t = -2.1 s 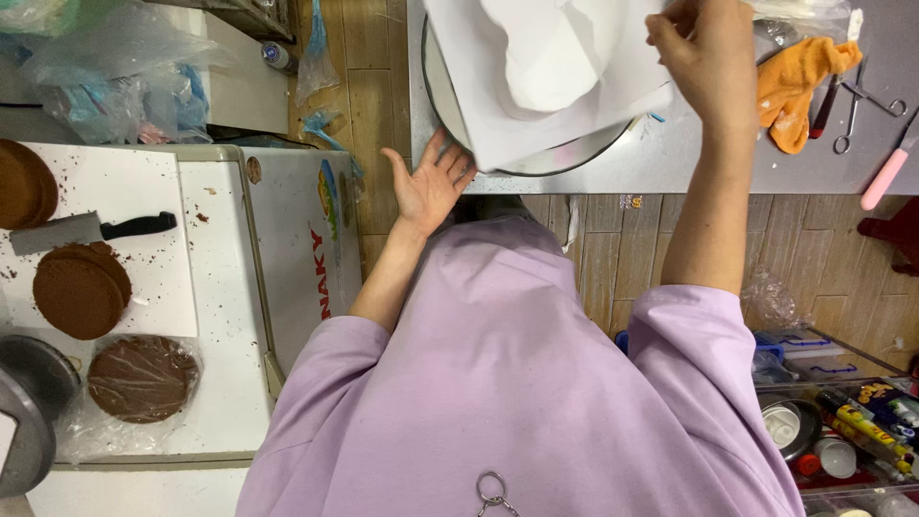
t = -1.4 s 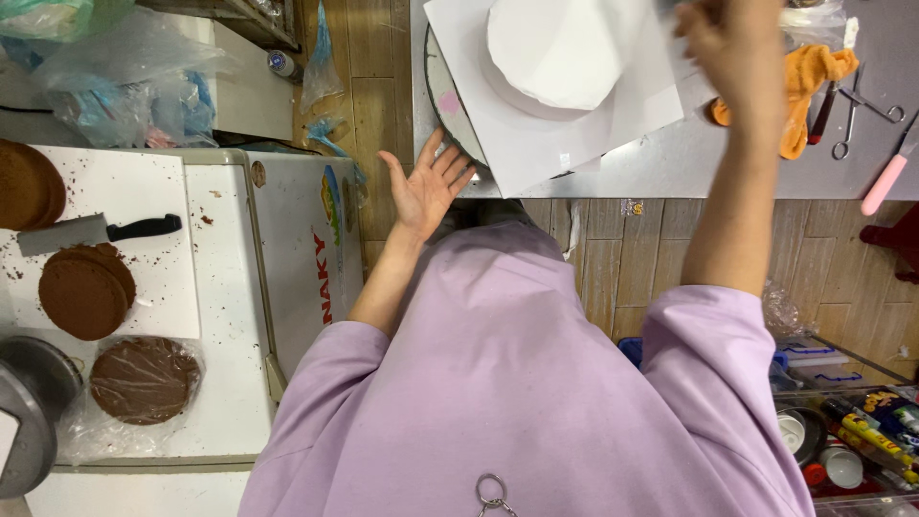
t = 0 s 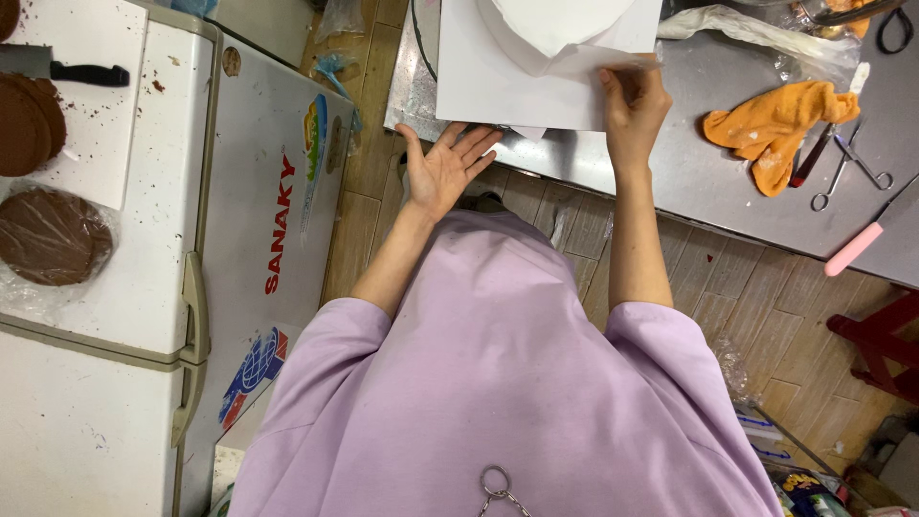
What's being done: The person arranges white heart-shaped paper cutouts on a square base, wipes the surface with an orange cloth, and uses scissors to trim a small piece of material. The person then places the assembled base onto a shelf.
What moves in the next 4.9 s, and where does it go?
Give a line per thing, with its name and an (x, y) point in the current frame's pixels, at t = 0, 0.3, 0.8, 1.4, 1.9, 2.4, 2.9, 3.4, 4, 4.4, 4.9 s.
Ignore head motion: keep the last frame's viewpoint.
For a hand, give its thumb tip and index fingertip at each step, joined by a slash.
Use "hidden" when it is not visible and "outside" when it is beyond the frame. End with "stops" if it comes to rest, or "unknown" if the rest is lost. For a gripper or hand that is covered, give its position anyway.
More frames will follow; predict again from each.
white heart-shaped cake on square board: (550, 20) (555, 23) (544, 29) (525, 34) (522, 30) (520, 13) (534, 12) (535, 16) (536, 25) (516, 28) (511, 28)
round cake turntable: (517, 36) (520, 40) (525, 47) (530, 54) (526, 56) (525, 58) (521, 52) (521, 54) (528, 57) (531, 61) (536, 59)
translucent plastic smoothing sheet: (603, 60) (622, 51) (642, 69) (612, 48) (603, 51) (708, 50) (656, 20) (634, 28) (593, 65) (603, 71) (596, 60)
left hand: (396, 128)/(474, 116) (373, 124)/(447, 107) (321, 97)/(386, 48) (357, 116)/(428, 84) (376, 125)/(445, 98) (333, 92)/(391, 59) (367, 95)/(433, 84) (368, 99)/(434, 91) (442, 128)/(506, 135) (379, 113)/(446, 105) (375, 112)/(440, 93)
right hand: (604, 70)/(614, 67) (630, 57)/(639, 56) (642, 70)/(653, 71) (609, 51)/(621, 52) (605, 71)/(615, 75) (682, 90)/(693, 76) (648, 47)/(652, 26) (626, 54)/(626, 34) (582, 109)/(582, 94) (588, 111)/(592, 92) (577, 95)/(579, 87)

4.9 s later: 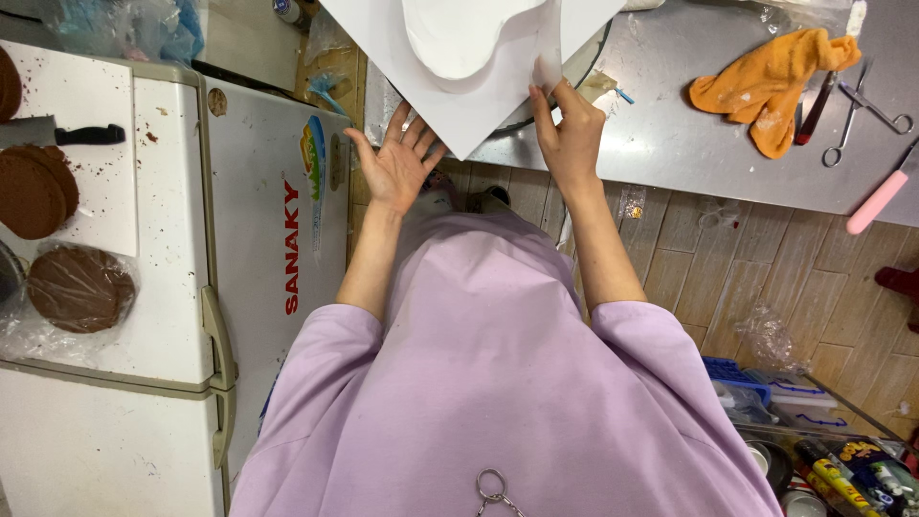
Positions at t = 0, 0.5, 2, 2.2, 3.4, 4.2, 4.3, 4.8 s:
white heart-shaped cake on square board: (465, 26) (464, 31) (474, 32) (485, 31) (496, 27) (502, 16) (506, 6) outside
round cake turntable: (495, 52) (499, 45) (492, 45) (488, 47) (472, 54) (480, 50) (480, 44) (486, 38)
translucent plastic smoothing sheet: (549, 46) (528, 55) (556, 72) (562, 84) (578, 73) (555, 13) outside outside
left hand: (344, 133)/(408, 102) (333, 133)/(397, 98) (366, 144)/(434, 121) (392, 146)/(459, 128) (346, 143)/(407, 108) (336, 148)/(391, 101) (348, 148)/(402, 114) (332, 140)/(395, 103)
right hand: (535, 85)/(537, 76) (525, 93)/(522, 74) (552, 113)/(548, 90) (557, 126)/(558, 109) (602, 103)/(614, 72) outside outside outside

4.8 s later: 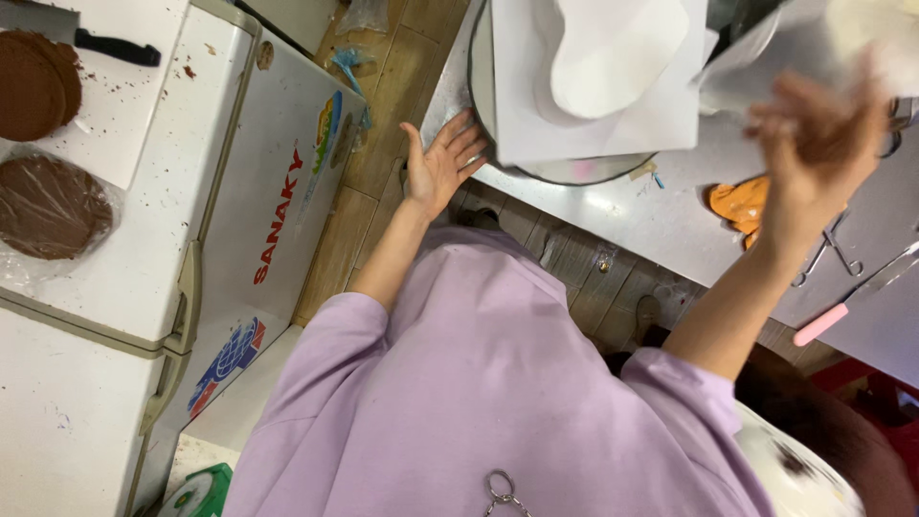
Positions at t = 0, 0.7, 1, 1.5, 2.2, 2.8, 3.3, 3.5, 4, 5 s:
white heart-shaped cake on square board: (610, 50) (594, 66) (578, 63) (578, 60) (579, 71) (574, 56) (577, 57) (575, 58) (574, 61) (624, 112)
translucent plastic smoothing sheet: (768, 65) (594, 149) (583, 130) (528, 137) (595, 136) (598, 128) (603, 146) (555, 124) (557, 120) (721, 357)
left hand: (400, 126)/(465, 113) (397, 60)/(466, 85) (394, 44)/(463, 81) (397, 34)/(464, 75) (401, 38)/(467, 75) (399, 42)/(467, 89) outside/(455, 38) (382, 9)/(457, 48) (388, 27)/(459, 66) (437, 39)/(495, 72)
right hand: (771, 126)/(852, 77) (575, 176)/(586, 164) (557, 158)/(568, 144) (500, 166)/(514, 148) (582, 156)/(586, 148) (587, 151)/(594, 147) (581, 178)/(585, 175) (539, 150)/(545, 141) (531, 145)/(539, 136) (733, 374)/(716, 356)

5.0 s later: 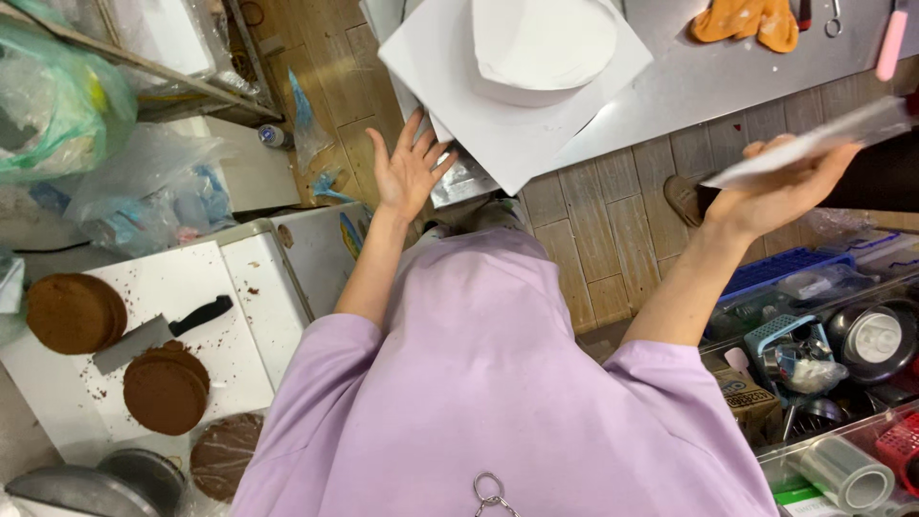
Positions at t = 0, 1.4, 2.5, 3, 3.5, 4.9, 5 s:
white heart-shaped cake on square board: (538, 46) (484, 37) (504, 64) (510, 68) (504, 60) (495, 8) (498, 8)
round cake turntable: hidden (466, 52) (486, 59) (492, 55) (492, 53) (512, 46) (515, 46)
translucent plastic smoothing sheet: (804, 146) hidden outside outside hidden outside outside
left hand: (365, 133)/(420, 112) (470, 147)/(459, 140) (482, 140)/(464, 141) (483, 140)/(470, 137) (480, 140)/(465, 134) (482, 156)/(472, 137) (486, 155)/(476, 138)
right hand: (828, 150)/(799, 149) outside outside outside outside outside outside

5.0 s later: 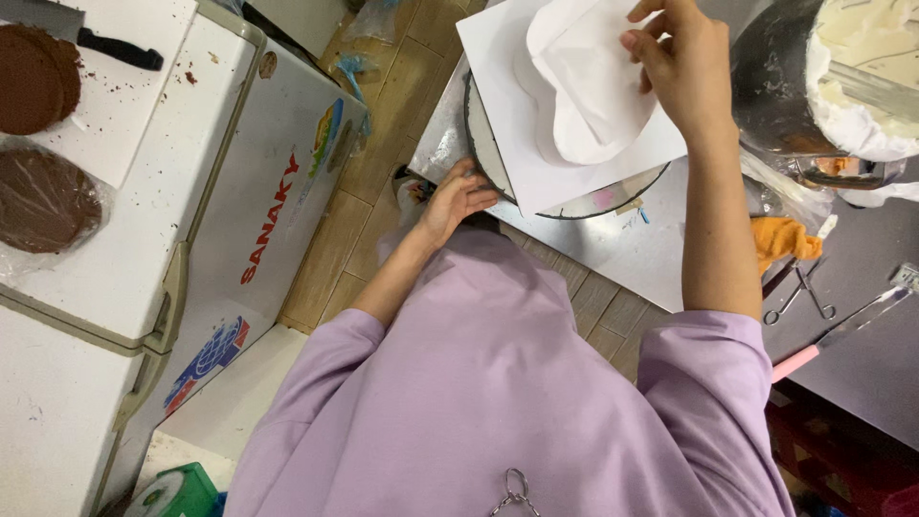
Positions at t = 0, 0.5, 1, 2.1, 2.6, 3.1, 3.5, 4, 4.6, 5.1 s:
white heart-shaped cake on square board: (584, 86) (578, 86) (579, 85) (560, 98) (587, 102) (587, 108) (587, 109) (586, 100) (599, 89) (595, 89)
translucent plastic smoothing sheet: (592, 75) (562, 80) (653, 73) (553, 107) (593, 90) (661, 95) (595, 106) (589, 109) (636, 88) (637, 82)
left hand: (470, 176)/(479, 156) (473, 182)/(484, 172) (461, 178)/(471, 157) (473, 204)/(486, 170) (459, 192)/(468, 153) (453, 203)/(450, 152) (458, 210)/(462, 159) (466, 219)/(483, 171) (460, 210)/(464, 158) (462, 203)/(461, 150)
right hand: (632, 37)/(641, 19) (597, 46)/(606, 26) (697, 33)/(708, 23) (577, 77)/(587, 62) (640, 68)/(651, 55) (695, 70)/(706, 56) (639, 74)/(651, 63) (626, 71)/(638, 57) (676, 51)/(688, 37) (668, 51)/(680, 41)

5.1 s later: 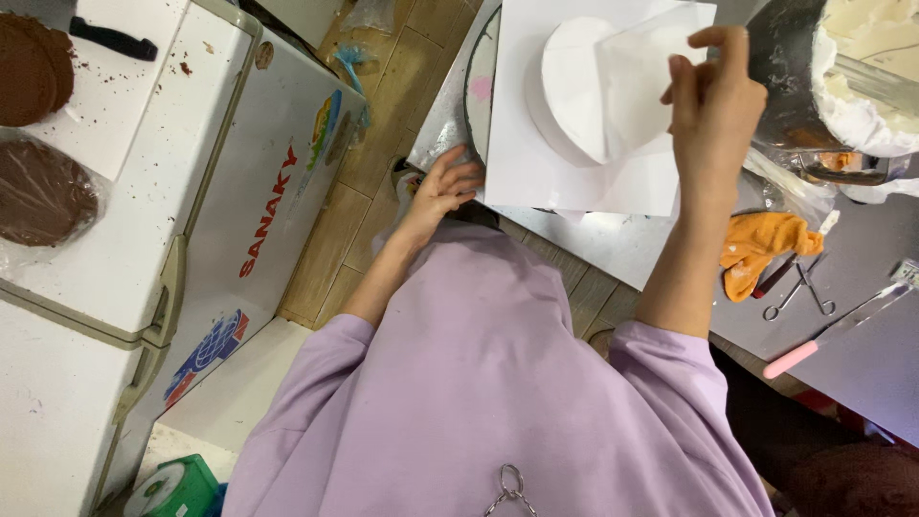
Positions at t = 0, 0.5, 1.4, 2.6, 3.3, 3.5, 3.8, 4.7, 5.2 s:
white heart-shaped cake on square board: (600, 89) (600, 82) (589, 77) (555, 89) (577, 93) (575, 99) (569, 106) (563, 85) (563, 87)
round cake turntable: (574, 112) (576, 110) (570, 118) (564, 127) (559, 122) (554, 114) (558, 116) (571, 123) (569, 125)
translucent plastic smoothing sheet: (643, 83) (638, 90) (670, 87) (615, 120) (632, 114) (634, 115) (634, 119) (639, 98) (637, 118)
left hand: (463, 202)/(463, 148) (460, 198)/(464, 147) (415, 153)/(460, 138) (506, 219)/(523, 194) (413, 116)/(452, 104) (414, 115)/(451, 104) (412, 119)/(454, 113) (402, 150)/(477, 156) (409, 147)/(479, 154)
right hand: (676, 53)/(688, 42) (665, 63)/(683, 46) (697, 67)/(713, 49) (650, 123)/(666, 104) (668, 115)/(685, 97) (673, 119)/(689, 105) (672, 121)/(688, 109) (683, 76)/(694, 54) (673, 124)/(689, 102)

